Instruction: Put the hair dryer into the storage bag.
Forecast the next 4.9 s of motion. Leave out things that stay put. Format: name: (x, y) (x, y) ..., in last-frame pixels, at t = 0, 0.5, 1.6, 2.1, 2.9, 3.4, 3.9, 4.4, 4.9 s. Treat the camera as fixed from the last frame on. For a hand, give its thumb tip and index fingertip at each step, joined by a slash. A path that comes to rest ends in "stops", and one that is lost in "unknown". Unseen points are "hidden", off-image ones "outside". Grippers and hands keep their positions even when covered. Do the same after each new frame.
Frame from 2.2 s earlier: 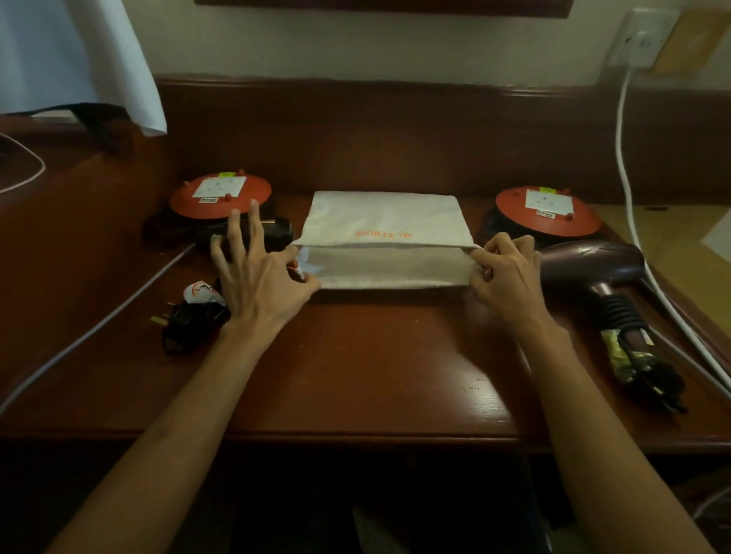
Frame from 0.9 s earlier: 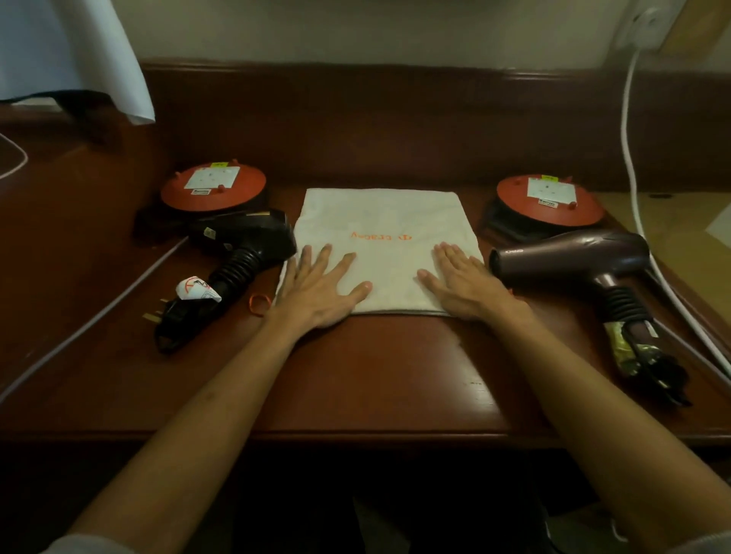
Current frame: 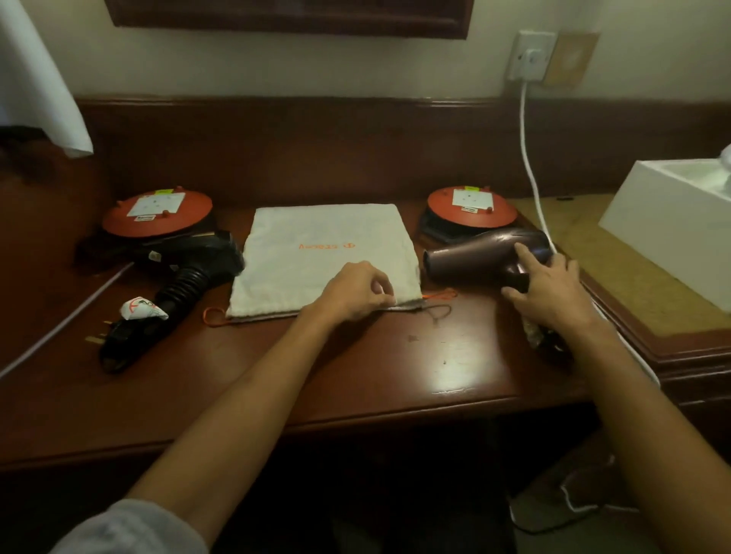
white cloth drawstring bag: (326, 258) (330, 257) (342, 265) (352, 277) (353, 267) (358, 275) (367, 262) (354, 255) (341, 162)
glossy brown hair dryer: (512, 272) (519, 273) (402, 288) (400, 273) (395, 249) (407, 247) hidden hidden hidden
left hand: (396, 299)/(390, 295) (383, 298)/(376, 289) (410, 244)/(406, 242) (433, 231)/(428, 229) (436, 204)/(427, 203) (439, 210)/(431, 209) (371, 238)/(364, 244) (287, 306)/(279, 299) (228, 99)/(235, 90)
right hand: (505, 289)/(521, 243) (506, 288)/(529, 242) (402, 307)/(420, 268) (381, 269)/(389, 248) (366, 291)/(389, 257) (411, 270)/(421, 257) (433, 282)/(431, 285) (444, 275)/(441, 268) (459, 102)/(456, 103)

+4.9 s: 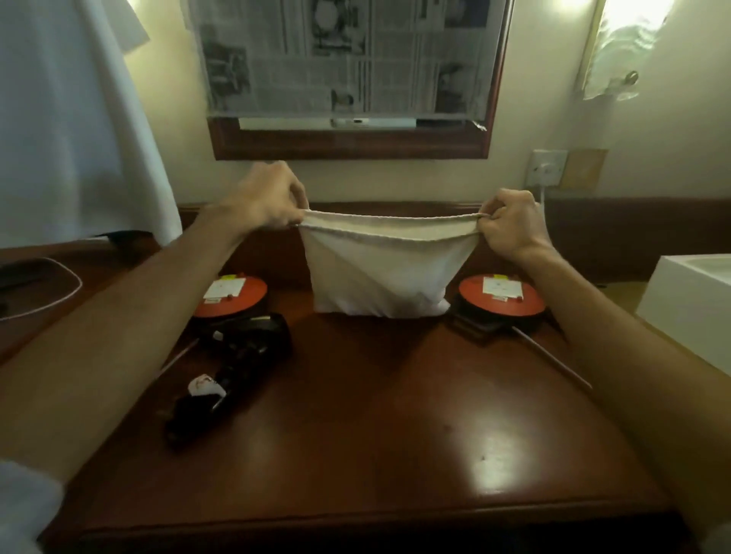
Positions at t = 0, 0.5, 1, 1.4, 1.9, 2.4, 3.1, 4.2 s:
white cloth drawstring bag: (384, 265) (367, 261) (379, 235) (379, 275) (380, 374) (391, 392) (385, 380) (382, 356)
left hand: (299, 219)/(304, 213) (273, 128)/(271, 136) (278, 148)/(279, 154) (271, 243)/(276, 237) (272, 441)/(283, 428) (384, 359)/(379, 338) (393, 386)/(374, 352) (376, 336)/(354, 312)
right hand: (484, 218)/(481, 218) (479, 169)/(480, 173) (485, 147)/(475, 149) (492, 223)/(490, 214) (507, 420)/(506, 414) (420, 363)/(421, 357) (403, 381)/(405, 366) (389, 345)/(395, 318)

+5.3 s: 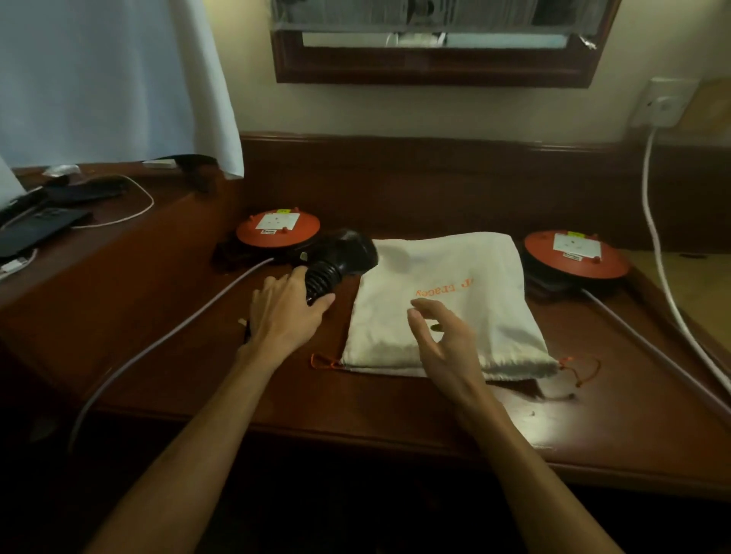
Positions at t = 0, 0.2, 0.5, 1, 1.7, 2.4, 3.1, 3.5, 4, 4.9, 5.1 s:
white cloth drawstring bag: (443, 304) (443, 304) (443, 304) (443, 304) (470, 302) (479, 313) (477, 300) (456, 299) (448, 295) (444, 304) (445, 302)
black hair dryer: (320, 279) (401, 263) (476, 274) (546, 294) (450, 348) (435, 296) (439, 331) hidden hidden hidden hidden
left hand: (331, 294)/(309, 275) (409, 293)/(393, 271) (472, 302)/(479, 274) (414, 340)/(414, 336) (427, 258)/(432, 260) (452, 261)/(452, 254) (456, 275)/(458, 267) (449, 351)/(444, 319) (409, 348)/(432, 334) (318, 356)/(310, 360) (296, 349)/(292, 350)
right hand: (412, 312)/(410, 300) (423, 272)/(405, 266) (487, 279)/(470, 264) (567, 287)/(536, 281) (456, 374)/(455, 324) (412, 306)/(432, 283) (433, 352)/(452, 321) (481, 344)/(486, 349) (474, 329)/(479, 304) (560, 366)/(562, 389) (601, 372)/(606, 394)

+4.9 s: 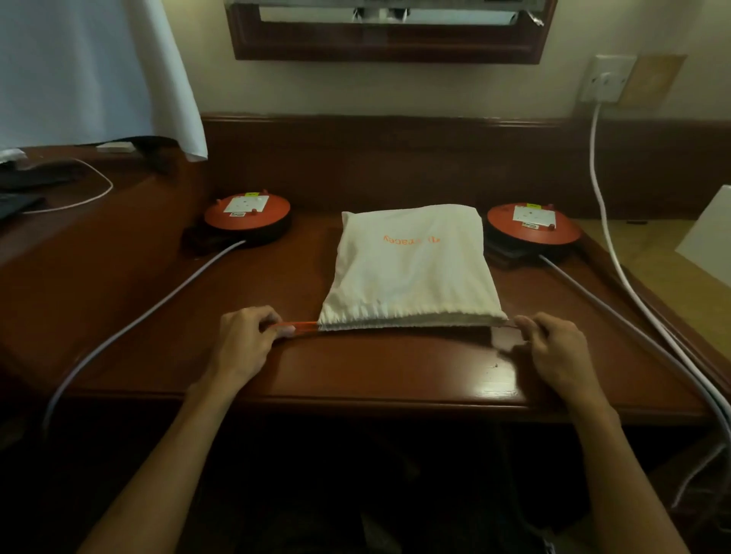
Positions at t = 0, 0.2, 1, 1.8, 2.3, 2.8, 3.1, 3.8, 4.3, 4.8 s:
white cloth drawstring bag: (411, 270) (412, 268) (411, 250) (412, 205) (412, 207) (411, 224) (408, 268) (400, 266) stops
left hand: (294, 328)/(285, 332) (271, 323)/(267, 323) (360, 280)/(346, 265) (296, 137)/(287, 145) (253, 137)/(253, 149) (248, 163)/(248, 176) (274, 175)/(264, 197) (389, 215)/(378, 186) (393, 245)/(376, 221) (397, 238)/(379, 225)
right hand: (518, 321)/(520, 342) (553, 324)/(558, 343) (463, 281)/(472, 287) (548, 155)/(560, 176) (561, 170)/(576, 191) (576, 195)/(588, 213) (591, 182)/(604, 204) (423, 221)/(438, 205) (420, 256)/(428, 227) (422, 234)/(436, 211)

